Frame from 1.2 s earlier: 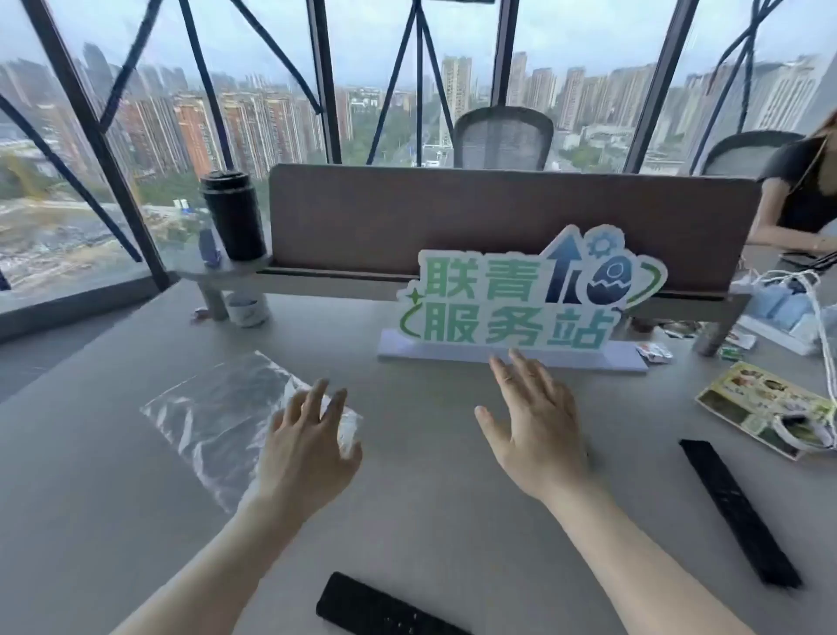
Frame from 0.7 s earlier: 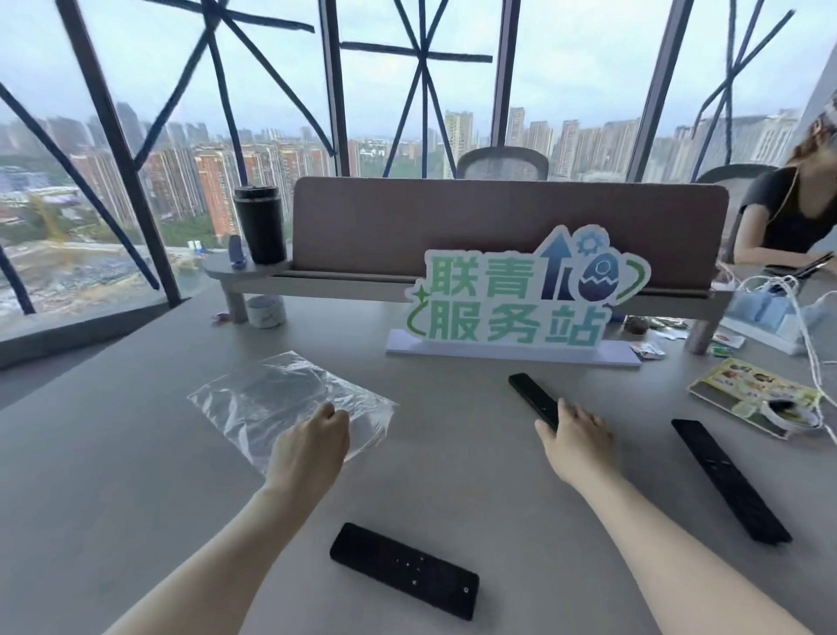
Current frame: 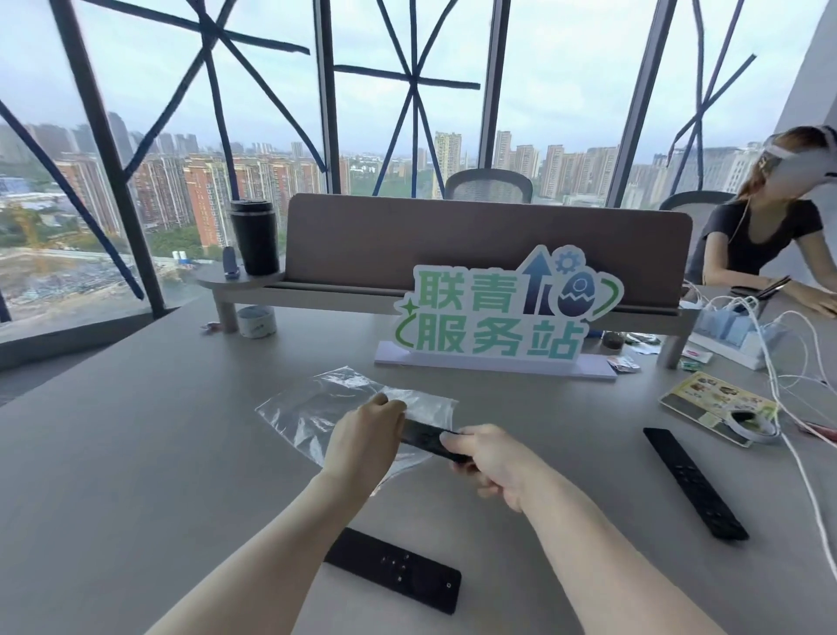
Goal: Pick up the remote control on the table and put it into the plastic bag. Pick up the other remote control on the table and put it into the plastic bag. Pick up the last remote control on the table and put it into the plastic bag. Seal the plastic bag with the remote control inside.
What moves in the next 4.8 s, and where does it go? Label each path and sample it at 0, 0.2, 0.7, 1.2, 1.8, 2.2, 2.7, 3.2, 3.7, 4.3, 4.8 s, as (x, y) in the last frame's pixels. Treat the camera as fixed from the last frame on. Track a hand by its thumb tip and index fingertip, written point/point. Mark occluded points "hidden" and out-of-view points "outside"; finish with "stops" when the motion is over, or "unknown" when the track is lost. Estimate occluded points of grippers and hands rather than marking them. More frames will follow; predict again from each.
clear plastic zip bag: (351, 422) (330, 427) (323, 442) (320, 445) (382, 447) (381, 471) (370, 472) (367, 471) (445, 445) (509, 497) (509, 495)
slim black remote control: (425, 437) (370, 441) (357, 446) hidden hidden hidden hidden hidden (401, 514) (444, 576) (431, 550)
wide black remote control: (392, 568) (392, 568) (425, 553) (368, 481) (391, 483) (406, 484) (398, 484) (412, 496) (431, 511) (476, 567) (461, 554)
long black remote control: (694, 482) (694, 482) (694, 482) (694, 482) (697, 484) (616, 475) (416, 471) (400, 486) (481, 510) (524, 559) (516, 564)
left hand: (394, 414)/(390, 428) (358, 411)/(355, 427) (333, 455)/(347, 432) (362, 428)/(366, 438) (447, 403)/(455, 398) (415, 432)/(425, 428) (398, 448)/(407, 446) (324, 488)/(362, 453) (369, 320)/(370, 298) (441, 338)/(441, 346) (474, 322)/(473, 334)
right hand: (443, 441)/(438, 452) (433, 455)/(419, 463) (435, 596)/(462, 590) (372, 463)/(371, 487) (704, 492)/(719, 503) (639, 489)/(624, 511) (469, 486)/(469, 483) (472, 458)/(454, 458) (541, 296)/(524, 292) (508, 327)/(511, 300) (492, 316)/(496, 327)

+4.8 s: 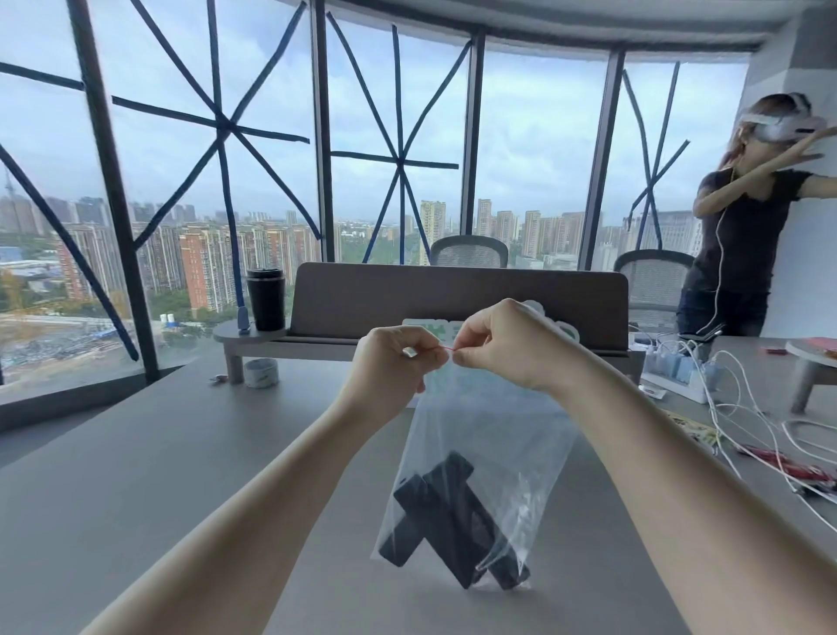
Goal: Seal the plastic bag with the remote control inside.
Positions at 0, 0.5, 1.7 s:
clear plastic zip bag: (471, 471) (448, 456) (284, 346)
slim black remote control: (417, 516) (391, 508) (269, 371)
wide black remote control: (441, 530) (408, 525) (274, 383)
long black remote control: (480, 528) (450, 524) (282, 371)
left hand: (443, 353)/(443, 361) (397, 336)/(400, 343) (220, 309)/(224, 304)
right hand: (455, 347)/(458, 355) (462, 347)/(469, 361) (338, 301)/(339, 313)

